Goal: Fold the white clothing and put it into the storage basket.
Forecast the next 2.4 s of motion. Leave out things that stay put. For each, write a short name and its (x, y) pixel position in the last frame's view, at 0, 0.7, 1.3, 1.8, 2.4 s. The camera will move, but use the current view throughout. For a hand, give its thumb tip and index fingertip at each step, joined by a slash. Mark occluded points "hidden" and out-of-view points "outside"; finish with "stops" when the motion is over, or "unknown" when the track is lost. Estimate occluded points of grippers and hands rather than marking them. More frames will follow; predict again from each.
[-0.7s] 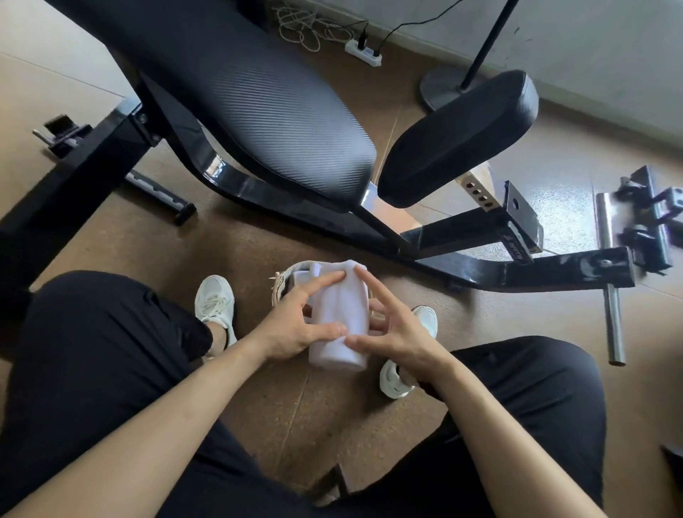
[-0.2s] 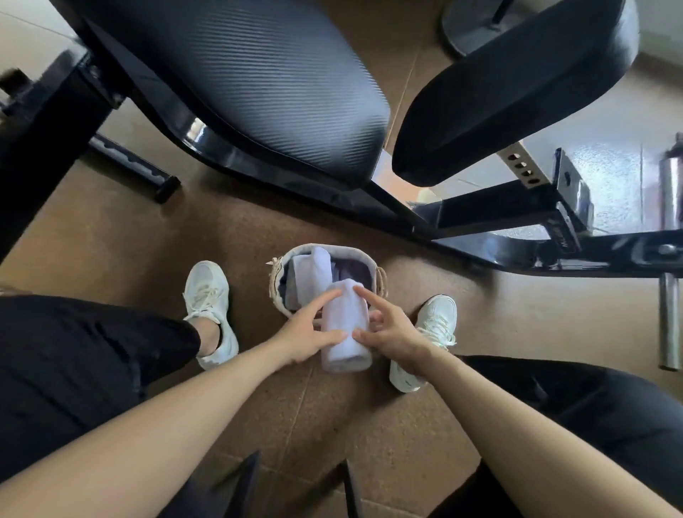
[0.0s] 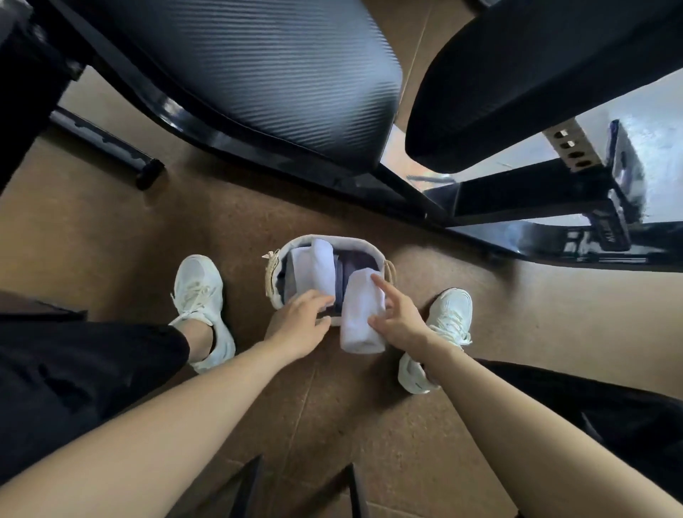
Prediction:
folded white cloth: (363, 311) (351, 280) stops
left hand: (328, 313)/(333, 292) (309, 294)/(317, 263) (302, 298)/(308, 261) (306, 302)/(311, 264) (321, 301)/(315, 262)
right hand: (371, 317)/(373, 273) (361, 289)/(360, 257) (347, 305)/(349, 271) (339, 304)/(343, 269) (340, 297)/(343, 268)

